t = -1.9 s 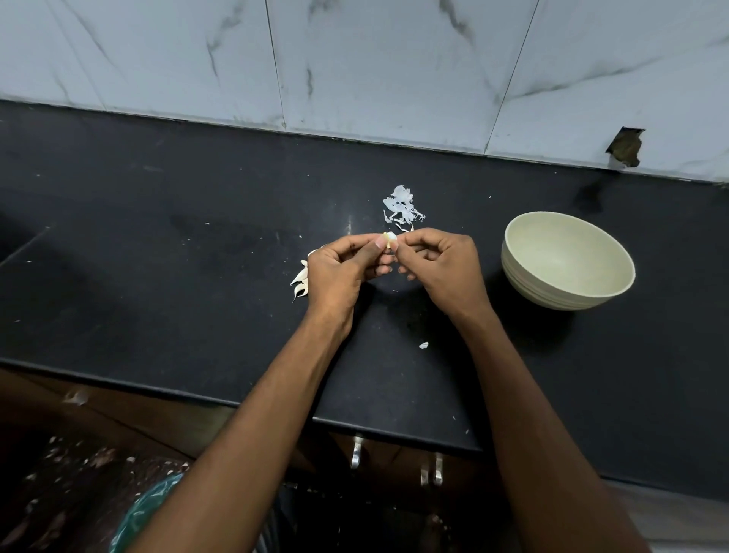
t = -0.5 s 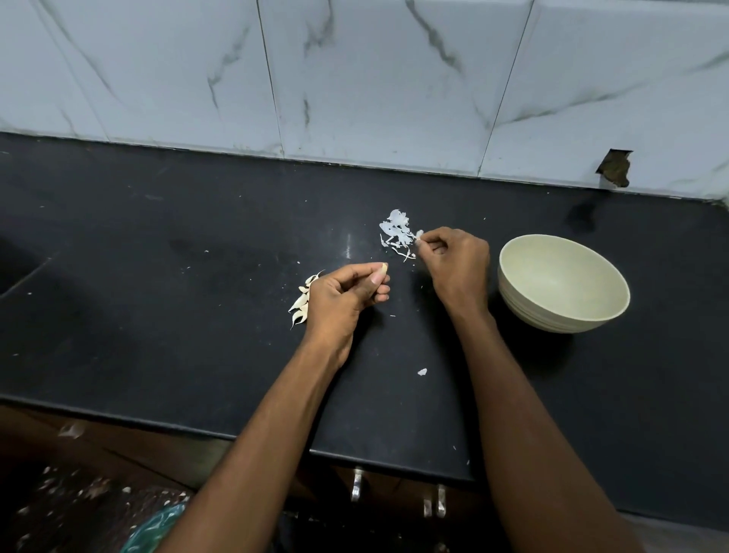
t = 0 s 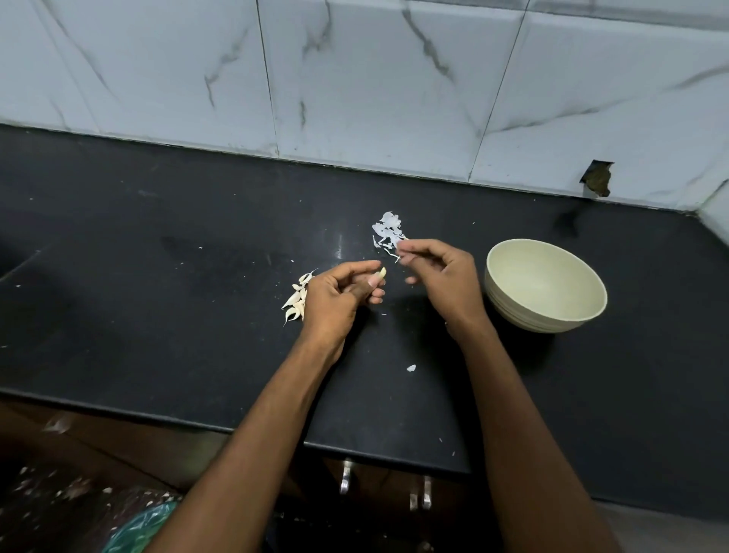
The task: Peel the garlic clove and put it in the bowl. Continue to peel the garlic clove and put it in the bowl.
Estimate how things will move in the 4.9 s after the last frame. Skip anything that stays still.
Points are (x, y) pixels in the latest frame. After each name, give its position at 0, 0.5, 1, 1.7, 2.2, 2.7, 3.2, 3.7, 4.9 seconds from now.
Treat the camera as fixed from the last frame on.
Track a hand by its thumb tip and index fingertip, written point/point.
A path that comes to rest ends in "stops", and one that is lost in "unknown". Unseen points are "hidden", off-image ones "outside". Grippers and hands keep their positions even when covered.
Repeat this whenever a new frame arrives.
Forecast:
small garlic clove: (383, 273) (409, 281) (520, 266) (521, 286) stops
curved garlic clove: hidden hidden hidden hidden hidden hidden hidden (323, 299) (321, 282)
left hand: (377, 280)/(376, 271) (385, 291)/(386, 284) (390, 295)/(391, 294) (390, 294)/(392, 292) (327, 270)/(332, 263) (290, 274)/(300, 279) (275, 273)/(285, 276) (284, 271)/(292, 271) (316, 285)/(312, 272)
right hand: (408, 260)/(401, 249) (410, 293)/(413, 283) (539, 278)/(538, 267) (618, 266)/(620, 248) (386, 290)/(370, 281) (333, 303)/(328, 295) (320, 314)/(315, 304) (329, 296)/(331, 294) (329, 290)/(330, 278)

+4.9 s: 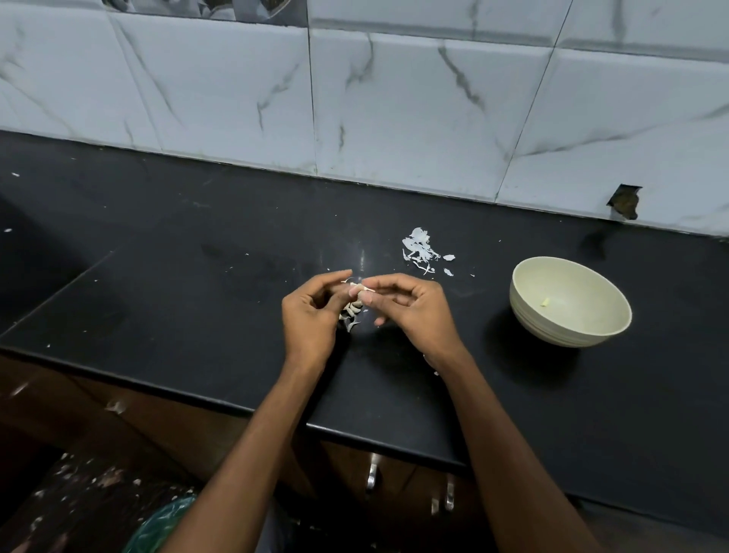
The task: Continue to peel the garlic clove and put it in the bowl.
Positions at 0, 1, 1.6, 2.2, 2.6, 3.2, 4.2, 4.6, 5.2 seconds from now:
curved garlic clove: (359, 287) (420, 290) (419, 290) (424, 289) (425, 290) (420, 285) (421, 296) (410, 284) (406, 277)
left hand: (353, 290)/(351, 278) (416, 291)/(414, 282) (412, 293)/(415, 285) (415, 294)/(419, 285) (414, 294)/(420, 285) (412, 291)/(414, 281) (416, 302)/(415, 301) (404, 286)/(410, 284) (399, 278)/(404, 280)
right hand: (366, 295)/(366, 284) (426, 298)/(420, 292) (427, 296)/(417, 289) (431, 292)/(422, 293) (432, 295)/(423, 295) (430, 290)/(420, 283) (433, 293)/(427, 287) (438, 278)/(435, 280) (419, 283)/(417, 279)

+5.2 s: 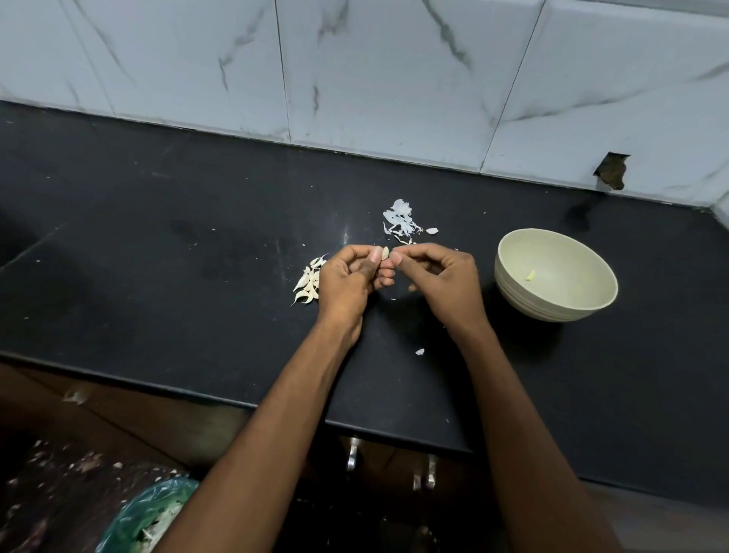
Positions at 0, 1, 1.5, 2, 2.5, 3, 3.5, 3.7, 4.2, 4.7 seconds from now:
curved garlic clove: (385, 253) (390, 262) (390, 260) (391, 260) (388, 254) (398, 252) (400, 256) (398, 257) stops
left hand: (377, 254)/(383, 256) (375, 275)/(383, 277) (376, 275)/(379, 279) (379, 266)/(388, 267) (379, 261)/(386, 256) (389, 256)/(391, 253) (392, 261)/(394, 260) stops
right hand: (399, 259)/(396, 254) (399, 262)/(389, 264) (399, 266)/(388, 267) (401, 262)/(391, 266) (398, 256)/(392, 251) (400, 259)/(400, 252) (404, 265)/(402, 253) (404, 268)/(401, 255) stops

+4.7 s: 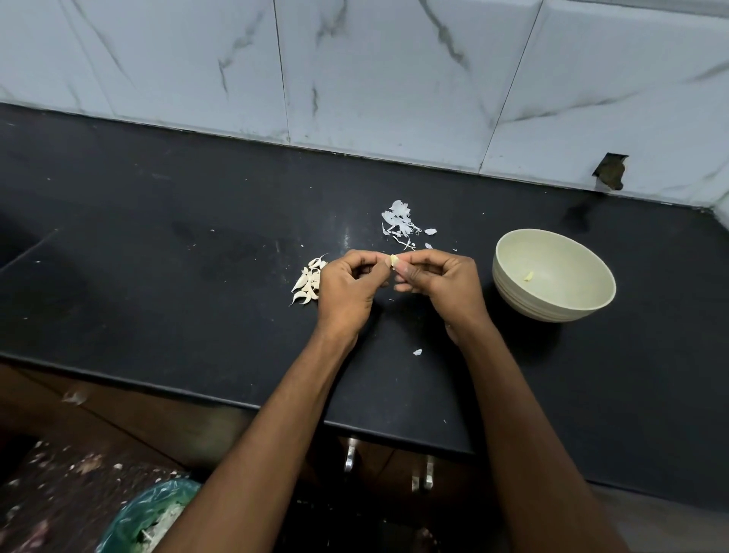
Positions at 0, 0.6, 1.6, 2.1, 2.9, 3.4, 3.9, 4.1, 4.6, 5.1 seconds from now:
right hand: (397, 268)/(397, 260) (396, 262)/(393, 261) (404, 257)/(403, 250) (404, 257)/(402, 251) (397, 264)/(401, 256) (396, 259)/(396, 254) (403, 260)/(401, 253) (402, 254)/(400, 242) (401, 256)/(407, 239) (402, 262)/(410, 244)

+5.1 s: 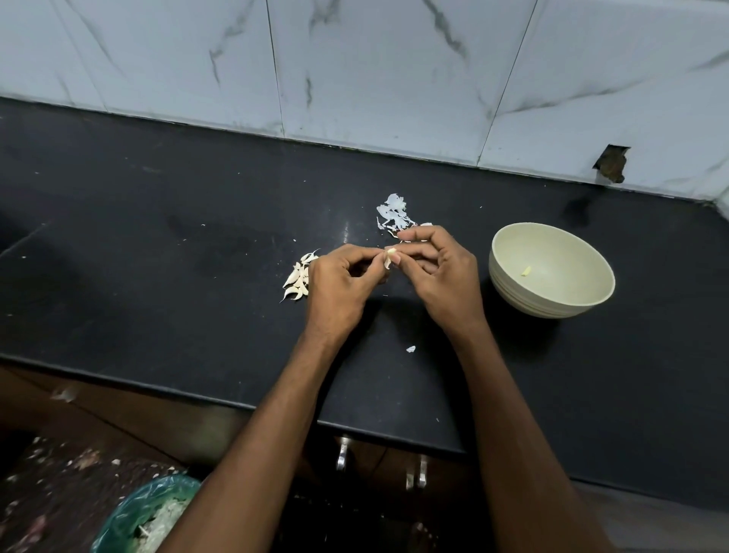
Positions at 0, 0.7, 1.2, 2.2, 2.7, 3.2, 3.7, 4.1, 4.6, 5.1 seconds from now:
right hand: (395, 257)/(404, 238) (400, 260)/(413, 241) (398, 260)/(417, 244) (394, 256)/(395, 244) (395, 258)/(396, 248) (394, 256)/(395, 246) (398, 254)/(398, 245) (399, 258)/(401, 250) (392, 255)/(388, 250) (397, 251)/(389, 246)

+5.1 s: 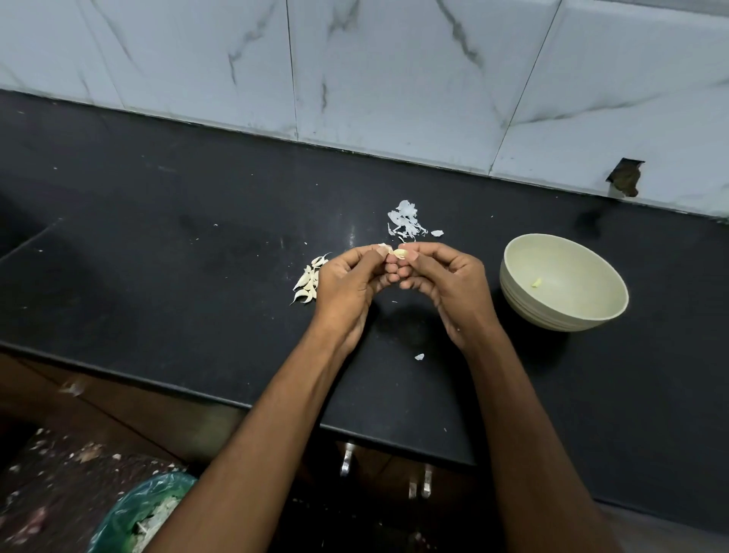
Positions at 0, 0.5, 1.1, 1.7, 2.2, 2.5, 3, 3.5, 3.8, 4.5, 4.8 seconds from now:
curved garlic clove: (400, 253) (398, 256) (406, 250) (421, 247) (426, 244) (420, 244) (548, 252) (581, 312) hidden hidden hidden
left hand: (383, 255)/(391, 256) (389, 254)/(393, 255) (381, 256)/(386, 256) (381, 255)/(381, 257) (383, 223)/(385, 217) (382, 265)/(383, 240) (408, 280)/(404, 277) (404, 261)/(405, 277) (404, 271)/(407, 265) (306, 265)/(310, 266) (296, 275)/(298, 262)
right hand: (409, 258)/(401, 253) (402, 262)/(398, 259) (415, 258)/(405, 256) (426, 255)/(425, 244) (430, 252)/(432, 242) (424, 254)/(426, 242) (551, 261)/(554, 237) (653, 274)/(664, 245) (584, 262)/(584, 240) (360, 281)/(349, 267) (342, 280)/(327, 275)

